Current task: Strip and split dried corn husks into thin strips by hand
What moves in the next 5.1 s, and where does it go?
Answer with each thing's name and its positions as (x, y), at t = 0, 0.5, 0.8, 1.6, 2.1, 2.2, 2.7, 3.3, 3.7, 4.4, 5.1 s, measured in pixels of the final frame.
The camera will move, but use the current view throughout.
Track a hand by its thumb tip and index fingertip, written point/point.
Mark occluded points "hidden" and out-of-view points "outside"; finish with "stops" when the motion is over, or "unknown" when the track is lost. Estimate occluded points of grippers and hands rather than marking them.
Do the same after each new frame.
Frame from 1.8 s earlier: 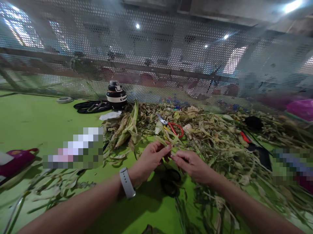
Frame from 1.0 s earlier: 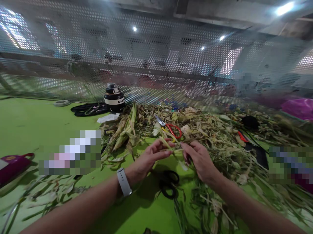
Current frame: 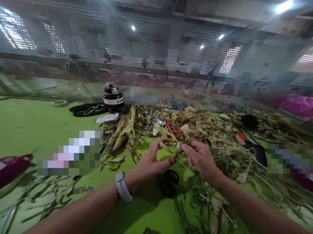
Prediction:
small pale green corn husk piece: (175, 151) (177, 153) (171, 149) (167, 145) (169, 148) (170, 150) (172, 150) (168, 147) (166, 150) (173, 150) (172, 151)
left hand: (175, 160)/(175, 145) (176, 153)/(178, 149) (171, 147)/(171, 151) (168, 144)/(167, 150) (173, 156)/(172, 152) (174, 158)/(174, 153) (172, 154)/(175, 149) (172, 152)/(168, 145) (171, 157)/(168, 151) (173, 155)/(174, 150) (173, 157)/(173, 150)
right hand: (180, 145)/(187, 155) (176, 147)/(181, 156) (174, 148)/(178, 160) (174, 156)/(176, 161) (176, 153)/(174, 153) (175, 151)/(175, 153) (175, 150)/(176, 153) (173, 152)/(173, 147) (174, 160)/(168, 158) (174, 153)/(174, 155) (173, 151)/(175, 153)

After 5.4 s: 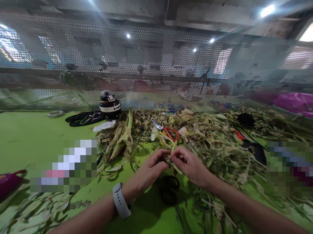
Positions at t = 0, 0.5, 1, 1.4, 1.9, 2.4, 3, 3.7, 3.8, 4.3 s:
small pale green corn husk piece: (171, 157) (170, 156) (171, 155) (170, 153) (168, 151) (170, 153) (170, 154) (169, 156) (170, 156) (168, 152)
left hand: (170, 164)/(174, 155) (167, 161)/(171, 154) (171, 160)/(171, 153) (168, 156)/(170, 152) (170, 155)/(168, 151) (170, 158)/(171, 154) (175, 161)/(172, 155) (171, 165)/(171, 157) (171, 162)/(170, 156) (167, 152)/(164, 151)
right hand: (171, 157)/(173, 159) (171, 157)/(172, 158) (171, 156)/(173, 158) (172, 155)/(174, 157) (172, 152)/(172, 154) (173, 161)/(170, 159) (173, 154)/(173, 157) (173, 154)/(175, 156) (172, 155)/(175, 157) (177, 159)/(169, 154)

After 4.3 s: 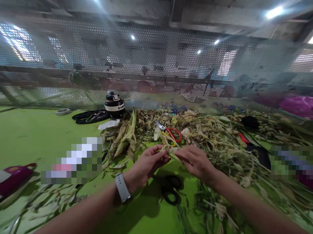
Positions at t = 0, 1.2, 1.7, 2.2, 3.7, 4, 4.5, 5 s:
small pale green corn husk piece: (171, 152) (172, 152) (173, 154) (173, 155) (174, 158) (173, 159) (169, 152) (170, 155)
left hand: (170, 152)/(167, 151) (174, 157)/(173, 154) (173, 161)/(174, 156) (172, 162)/(173, 154) (177, 164)/(178, 157) (177, 164)/(178, 159) (170, 154)/(170, 154) (171, 156)/(174, 155)
right hand: (180, 159)/(172, 154) (176, 155)/(178, 149) (176, 154)/(180, 149) (176, 154)/(180, 149) (177, 159)/(175, 151) (176, 159)/(175, 152) (174, 159)/(173, 153) (176, 158)/(174, 155)

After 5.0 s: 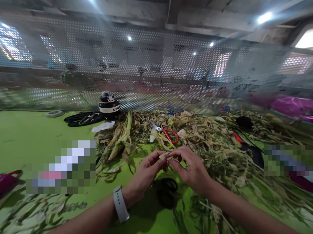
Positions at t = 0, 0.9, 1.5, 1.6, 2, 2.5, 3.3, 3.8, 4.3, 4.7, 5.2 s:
small pale green corn husk piece: (165, 157) (166, 158) (169, 157) (169, 158) (171, 163) (172, 160) (172, 164) (169, 157) (173, 168) (171, 165) (169, 162)
left hand: (166, 158)/(169, 157) (167, 156)/(169, 155) (169, 159)/(172, 157) (171, 163)/(172, 158) (173, 166)/(174, 163) (173, 163)/(173, 158) (172, 171)/(171, 168) (172, 163)/(170, 155) (179, 179)/(182, 174) (176, 172)/(174, 176) (175, 167)/(175, 167)
right hand: (171, 160)/(170, 157) (169, 164)/(168, 159) (172, 158)/(173, 157) (171, 158)/(174, 156) (174, 153)/(175, 164) (173, 151)/(173, 163) (171, 155)/(176, 166) (174, 154)/(179, 164) (171, 163)/(182, 171) (176, 151)/(181, 166) (171, 158)/(177, 169)

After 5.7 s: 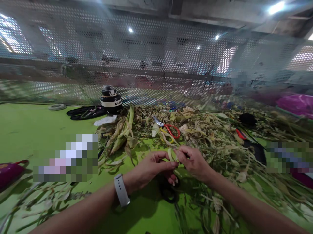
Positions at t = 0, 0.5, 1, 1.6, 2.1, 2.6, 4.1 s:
small pale green corn husk piece: (173, 155) (167, 149) (166, 147) (169, 149) (166, 154) (165, 151) (167, 148)
left hand: (178, 163)/(178, 165) (172, 152)/(171, 156) (171, 149)/(170, 154) (171, 158)/(170, 149) (173, 156)/(169, 152) (170, 153)/(168, 149) (173, 150)/(170, 149)
right hand: (175, 151)/(182, 161) (172, 155)/(173, 167) (174, 154)/(180, 165) (172, 154)/(177, 164) (172, 164)/(176, 170) (170, 154)/(170, 164) (172, 154)/(175, 161)

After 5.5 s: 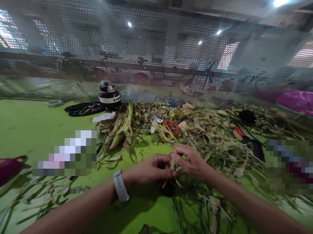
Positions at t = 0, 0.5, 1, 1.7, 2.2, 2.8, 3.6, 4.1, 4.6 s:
small pale green corn husk piece: (174, 166) (171, 151) (172, 152) (167, 149) (171, 147) (169, 151) (174, 154) (172, 154) (167, 151)
left hand: (181, 175)/(179, 177) (174, 158)/(178, 161) (175, 160)/(177, 159) (172, 151)/(171, 156) (169, 153)/(172, 150) (173, 154)/(172, 153) (174, 156)/(173, 160) (171, 151)/(170, 155) (164, 154)/(171, 153)
right hand: (171, 154)/(179, 163) (174, 149)/(182, 160) (177, 142)/(182, 156) (173, 145)/(180, 157) (177, 138)/(182, 151) (179, 137)/(180, 148) (177, 156)/(178, 160) (175, 159)/(177, 164) (173, 148)/(176, 156)

